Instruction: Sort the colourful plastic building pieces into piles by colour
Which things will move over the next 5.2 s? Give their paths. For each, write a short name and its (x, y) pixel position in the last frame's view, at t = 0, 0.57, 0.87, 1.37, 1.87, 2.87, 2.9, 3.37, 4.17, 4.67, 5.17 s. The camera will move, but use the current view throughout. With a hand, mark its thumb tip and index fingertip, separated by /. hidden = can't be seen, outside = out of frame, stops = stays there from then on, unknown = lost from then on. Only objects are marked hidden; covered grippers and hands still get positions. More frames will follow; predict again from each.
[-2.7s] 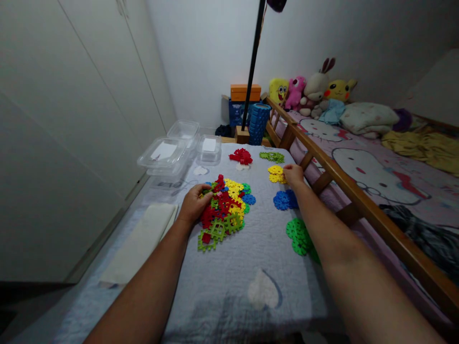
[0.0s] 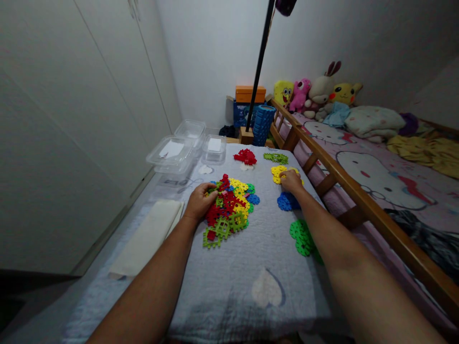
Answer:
green flower-shaped disc: (250, 188) (250, 188) (253, 187) (284, 201) (315, 230) (314, 231) (314, 231) (313, 230) hidden hidden hidden
right hand: (284, 179)/(279, 176) (251, 188)/(248, 184) (252, 190)/(253, 185) (283, 197)/(283, 195) (317, 225)/(315, 224) (316, 238)/(307, 233) (315, 238)/(307, 233) (316, 242)/(303, 236) (248, 211)/(244, 200) (247, 210)/(245, 206) (244, 215)/(247, 212)

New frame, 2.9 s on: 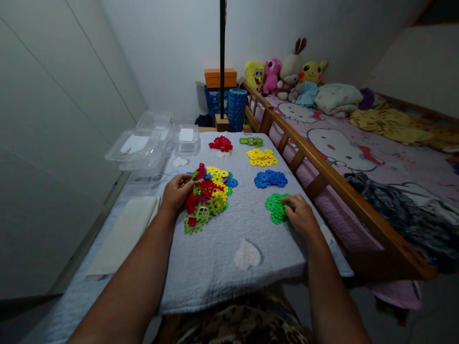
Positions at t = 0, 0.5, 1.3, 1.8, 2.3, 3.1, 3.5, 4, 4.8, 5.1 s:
red square frame piece: hidden hidden (220, 192) (221, 189) (218, 191) (224, 155) (223, 147) (222, 147) hidden hidden
left hand: (194, 182)/(193, 178) (194, 182)/(193, 179) (193, 182)/(192, 178) (193, 182)/(192, 178) (193, 182)/(192, 178) (192, 180)/(193, 178) (187, 176)/(189, 176) (188, 177)/(189, 177) (184, 175)/(187, 176) (185, 174)/(190, 177)
right hand: (286, 206)/(280, 204) (287, 209)/(277, 206) (226, 194)/(222, 185) (225, 193)/(223, 190) (222, 198)/(225, 195) (226, 156)/(228, 157) (223, 148)/(225, 147) (221, 147)/(222, 145) (207, 172)/(207, 172) (204, 173)/(205, 171)

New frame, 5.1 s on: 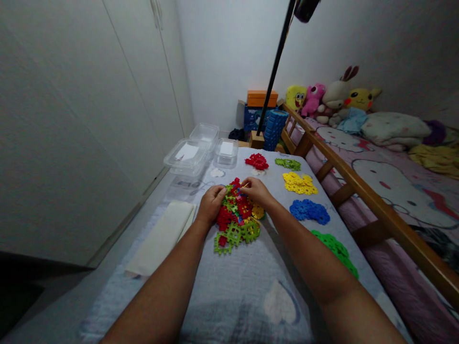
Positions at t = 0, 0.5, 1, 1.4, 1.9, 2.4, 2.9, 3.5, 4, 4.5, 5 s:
red square frame piece: (242, 190) (260, 176) (262, 166) (259, 165) hidden hidden hidden hidden hidden hidden hidden
red toothed frame piece: hidden (236, 185) (236, 185) (236, 185) (236, 185) (237, 185) (240, 184) (242, 188) (258, 172) (260, 167) hidden
right hand: (240, 190)/(241, 188) (262, 176)/(266, 175) (263, 162)/(268, 160) (262, 164)/(265, 160) (252, 171)/(254, 169) (237, 188)/(237, 187) (245, 180)/(248, 178) (243, 188)/(246, 190) (261, 170)/(264, 171) (262, 169)/(266, 166) (247, 179)/(246, 177)

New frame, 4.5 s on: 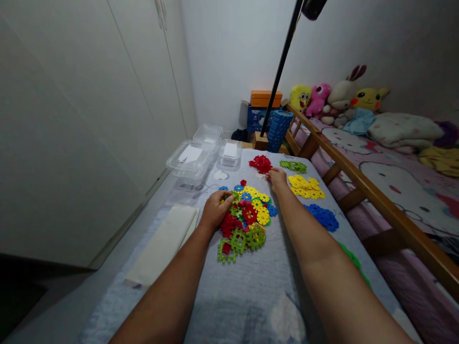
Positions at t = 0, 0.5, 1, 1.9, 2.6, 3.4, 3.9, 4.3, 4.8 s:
small red square piece: (243, 183) (243, 183) (258, 177) (273, 171) (274, 176) (271, 174) hidden hidden hidden
red plastic building piece: hidden hidden hidden hidden (244, 205) (244, 205) (241, 201) (251, 189) (272, 168)
left hand: (232, 197)/(233, 197) (226, 193)/(227, 192) (226, 192)/(228, 193) (228, 194)/(229, 194) (227, 193)/(229, 194) (225, 191)/(228, 193) (217, 187)/(225, 189) (220, 187)/(227, 188) (232, 190)/(238, 192)
right hand: (267, 172)/(271, 169) (252, 182)/(250, 180) (255, 180)/(253, 177) (270, 176)/(267, 171) (273, 181)/(270, 177) (269, 182)/(266, 176) (238, 205)/(237, 202) (247, 192)/(245, 189) (270, 172)/(271, 168)

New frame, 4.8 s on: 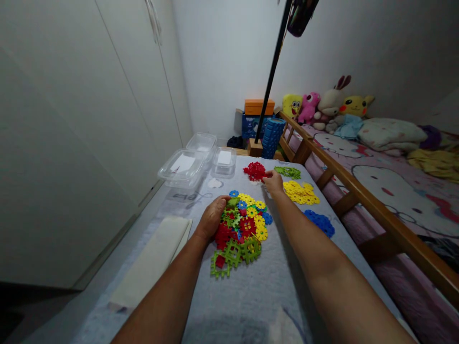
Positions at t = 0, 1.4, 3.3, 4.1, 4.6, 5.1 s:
lime green square piece: (232, 202) (231, 200) (296, 174) hidden hidden hidden
lime green gear piece: hidden (231, 212) (231, 212) (232, 211) (231, 208) (278, 170)
left hand: (225, 199)/(232, 200) (217, 195)/(225, 199) stops
right hand: (264, 179)/(265, 175) (235, 204)/(237, 201) (298, 174)/(301, 172) (239, 215)/(234, 210) (237, 212)/(233, 211) (277, 175)/(283, 174)

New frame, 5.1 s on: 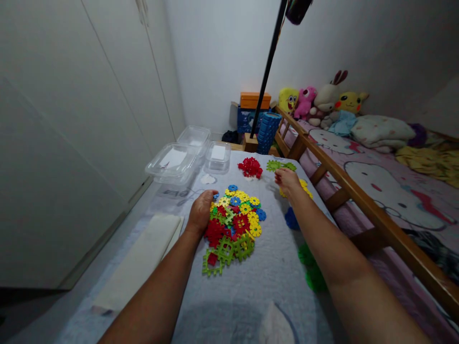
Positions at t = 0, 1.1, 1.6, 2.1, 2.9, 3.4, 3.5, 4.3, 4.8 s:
lime green gear piece: (273, 166) (283, 168) (287, 168) hidden hidden hidden hidden hidden hidden
red round gear piece: (241, 224) (241, 224) (241, 224) (241, 224) (241, 224) (240, 218) (241, 217) (263, 168) (257, 169)
right hand: (272, 171)/(278, 170) (283, 167)/(286, 165) (289, 179)/(288, 177) unknown

